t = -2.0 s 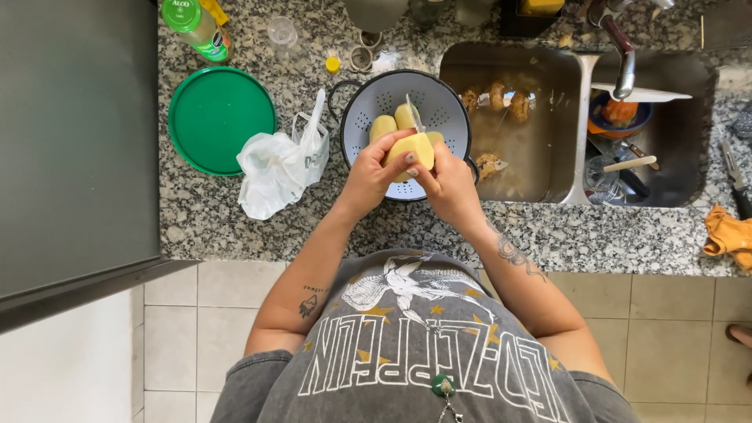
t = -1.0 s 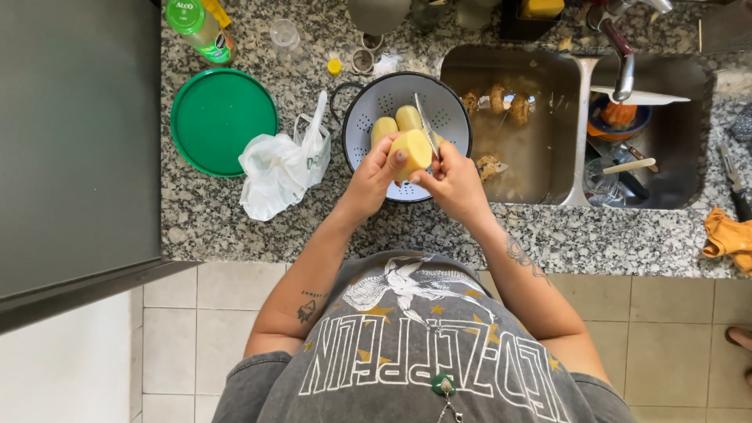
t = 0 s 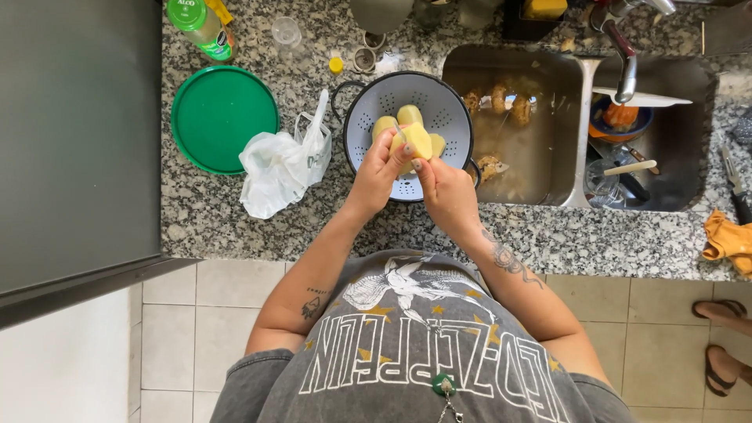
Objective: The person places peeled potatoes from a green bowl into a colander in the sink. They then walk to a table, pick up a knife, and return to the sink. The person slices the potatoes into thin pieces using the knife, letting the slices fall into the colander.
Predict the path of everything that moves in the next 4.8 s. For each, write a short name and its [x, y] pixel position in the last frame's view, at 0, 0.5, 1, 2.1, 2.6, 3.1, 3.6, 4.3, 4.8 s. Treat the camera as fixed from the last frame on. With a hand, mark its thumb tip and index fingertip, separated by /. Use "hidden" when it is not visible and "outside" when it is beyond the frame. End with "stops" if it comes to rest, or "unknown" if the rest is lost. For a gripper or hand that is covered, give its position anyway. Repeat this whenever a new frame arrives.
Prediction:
small kitchen knife: [404, 140] [421, 125] hidden hidden [413, 124] [411, 124] [410, 124] [405, 136] [394, 139]
left hand: [409, 143]/[415, 126] [411, 152]/[421, 132] [407, 147]/[416, 128] [404, 146]/[411, 124] [399, 148]/[408, 126] [403, 141]/[408, 124] [404, 150]/[403, 128] [400, 143]/[402, 127] [404, 153]/[402, 135]
right hand: [414, 164]/[424, 181] [399, 175]/[433, 166] [408, 166]/[422, 178] [404, 162]/[416, 175] [395, 169]/[423, 169] [402, 160]/[413, 170] [393, 168]/[422, 168] [405, 156]/[414, 173] [391, 167]/[416, 166]

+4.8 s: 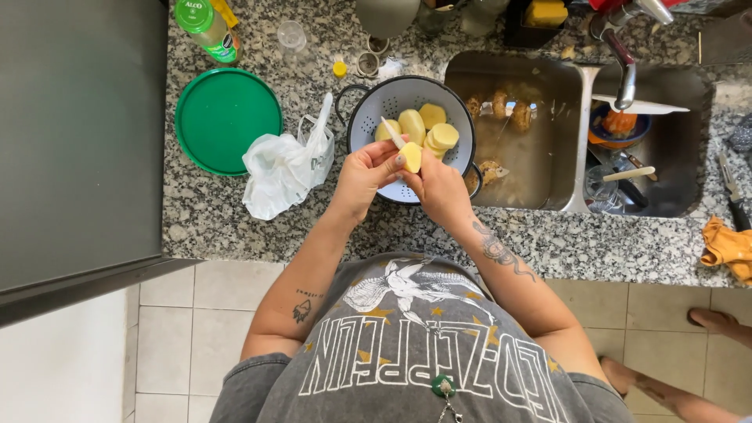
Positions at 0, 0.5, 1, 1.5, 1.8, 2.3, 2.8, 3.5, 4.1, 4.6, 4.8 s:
small kitchen knife: [398, 141] [404, 140] [404, 135] [406, 141] [405, 146] [428, 157] [423, 136] [423, 137] [495, 131] [415, 126] [405, 129]
round potato slice: hidden hidden hidden hidden hidden hidden hidden hidden [449, 137] [414, 145] [408, 147]
left hand: [408, 155]/[406, 137] [410, 156]/[407, 139] [409, 159]/[403, 150] [411, 160]/[420, 127] [406, 161]/[427, 133] [408, 152]/[412, 142] [416, 157]/[418, 157] [409, 154]/[405, 149] [448, 144]/[450, 131] [412, 142]/[409, 129] [406, 143]/[404, 135]
right hand: [395, 169]/[420, 169] [415, 152]/[415, 178] [412, 146]/[408, 176] [415, 156]/[411, 187] [409, 162]/[420, 182] [437, 141]/[424, 183] [418, 157]/[428, 166] [421, 152]/[419, 165] [500, 142]/[481, 156] [416, 150]/[426, 168] [408, 152]/[417, 165]

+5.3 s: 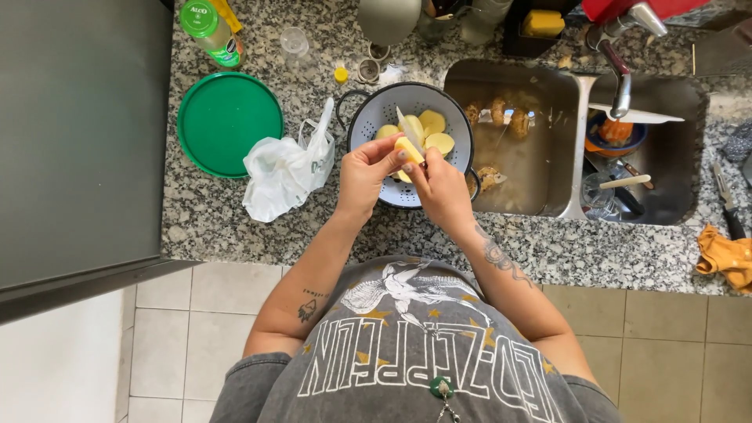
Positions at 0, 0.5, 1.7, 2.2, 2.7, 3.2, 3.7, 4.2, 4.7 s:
small kitchen knife: [412, 136] [392, 142] [411, 141] [442, 162] [494, 165] [447, 139] [425, 129] [410, 137] [480, 162]
potato strip: hidden hidden hidden hidden hidden [427, 147] [421, 142] [410, 148] hidden
left hand: [410, 149]/[403, 134] [409, 148]/[403, 144] [405, 160]/[406, 157] [388, 148]/[393, 131] [404, 146]/[397, 139] [424, 150]/[416, 136] [413, 154]/[407, 145] [410, 155]/[409, 146] [412, 125]/[418, 112]
right hand: [406, 160]/[422, 173] [401, 163]/[413, 182] [402, 170]/[422, 170] [460, 141]/[431, 173] [518, 143]/[479, 169] [442, 157]/[441, 171] [431, 139]/[423, 173] [414, 140]/[412, 176] [498, 138]/[468, 168]

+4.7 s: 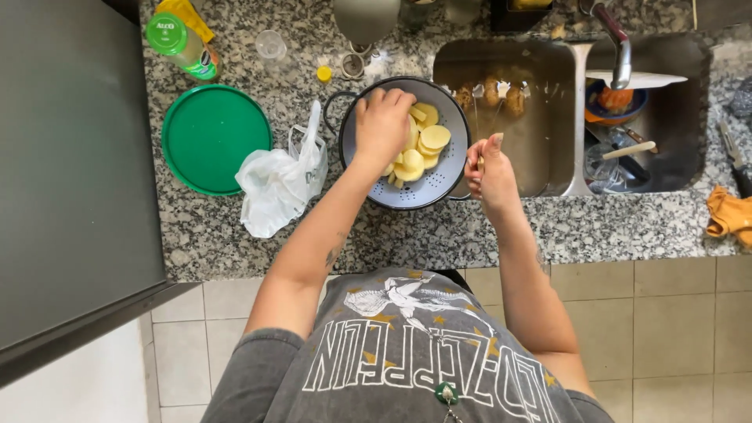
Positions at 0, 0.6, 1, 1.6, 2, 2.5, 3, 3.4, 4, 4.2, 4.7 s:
small kitchen knife: [481, 157] [485, 132] [485, 125] [417, 131] [408, 133] [414, 128] [424, 129] [465, 123] [415, 137] [413, 134] [403, 133]
potato strip: hidden [441, 122] [446, 127] [413, 153] [413, 150] [416, 153] hidden hidden hidden hidden hidden
round potato slice: hidden hidden hidden hidden hidden hidden [417, 163] [420, 158] [425, 149] [425, 146] [417, 148]
left hand: [406, 121]/[410, 106] [429, 131]/[427, 113] [438, 139]/[433, 131] [412, 162]/[405, 149] [410, 157]/[399, 143] [416, 154]/[406, 142] [417, 150]/[410, 140] [421, 173]/[420, 159] [422, 149]/[400, 133] [421, 147]/[404, 134] [417, 150]/[395, 125]
right hand: [498, 131]/[468, 164] [502, 140]/[480, 166] [493, 140]/[479, 161] [422, 142]/[423, 173] [414, 141]/[417, 173] [421, 141]/[425, 167] [445, 121]/[438, 163] [481, 112]/[458, 150] [422, 156]/[424, 171] [426, 150]/[426, 175] [410, 161]/[430, 168]

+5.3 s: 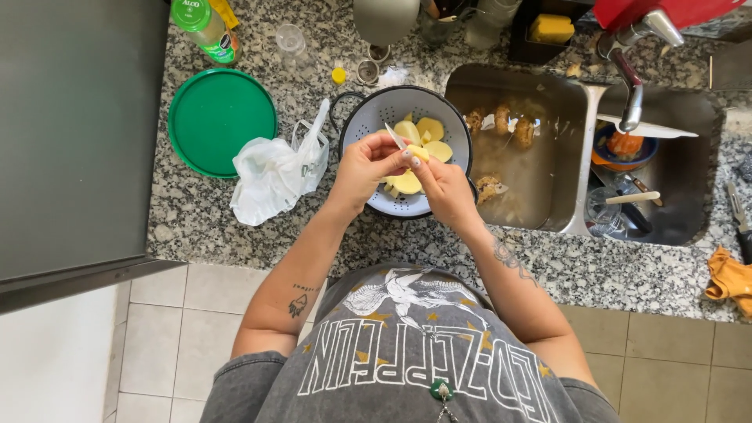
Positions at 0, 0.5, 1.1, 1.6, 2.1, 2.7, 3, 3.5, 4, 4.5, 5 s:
small kitchen knife: [399, 143] [410, 133] [408, 140] [404, 140] [453, 142] [431, 136] [419, 139] [411, 138] [483, 135] [485, 129] [442, 133]
round potato slice: hidden hidden hidden hidden [439, 149] [439, 149] [439, 149] [439, 149] [439, 149] [434, 144] [421, 152]
left hand: [416, 152]/[411, 140] [409, 155]/[407, 145] [407, 154]/[409, 149] [412, 156]/[410, 148] [416, 188]/[419, 167] [429, 158]/[433, 153] [415, 161]/[420, 155] [414, 157]/[415, 154] [415, 159]/[420, 141] [429, 147]/[427, 132] [416, 148]/[410, 127]
right hand: [413, 159]/[412, 178] [402, 164]/[422, 168] [412, 160]/[415, 167] [414, 152]/[416, 169] [475, 128]/[452, 175] [424, 163]/[433, 167] [421, 154]/[421, 176] [417, 151]/[419, 182] [505, 125]/[470, 163] [495, 140]/[473, 167] [422, 160]/[438, 164]

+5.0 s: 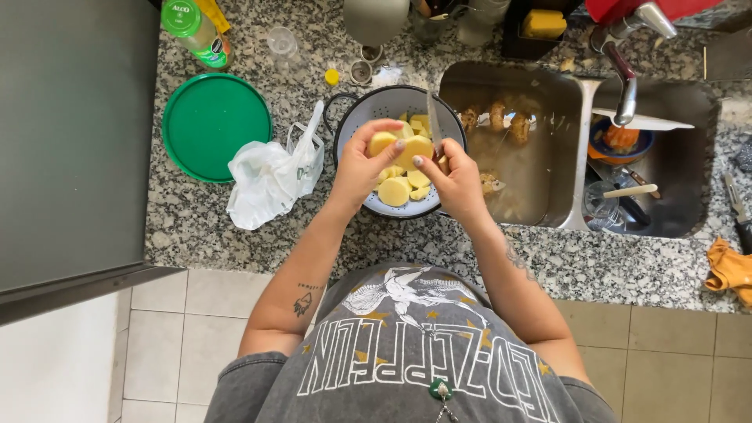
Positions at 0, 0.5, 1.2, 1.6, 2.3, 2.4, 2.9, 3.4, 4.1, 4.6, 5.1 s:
small kitchen knife: [436, 132] [415, 123] [410, 126] [398, 132] [416, 132] [413, 133] [405, 135] [482, 137] [441, 133] [420, 135] [409, 137]
potato strip: hidden hidden hidden hidden hidden hidden hidden [436, 132] [432, 154] [414, 157] [420, 149]
left hand: [409, 147]/[403, 126] [417, 146]/[410, 129] [405, 140]/[402, 135] [409, 142]/[404, 140] [402, 150]/[400, 151] [403, 160]/[399, 155] [406, 157]/[404, 152] [430, 148]/[425, 134] [422, 159]/[425, 150] [404, 162]/[403, 159] [416, 152]/[414, 155]
right hand: [416, 159]/[433, 163] [420, 154]/[422, 166] [410, 155]/[418, 162] [407, 158]/[417, 172] [420, 151]/[412, 167] [421, 151]/[414, 170] [415, 149]/[415, 188] [502, 128]/[473, 166] [439, 152]/[442, 170] [425, 152]/[427, 181] [424, 152]/[414, 177]

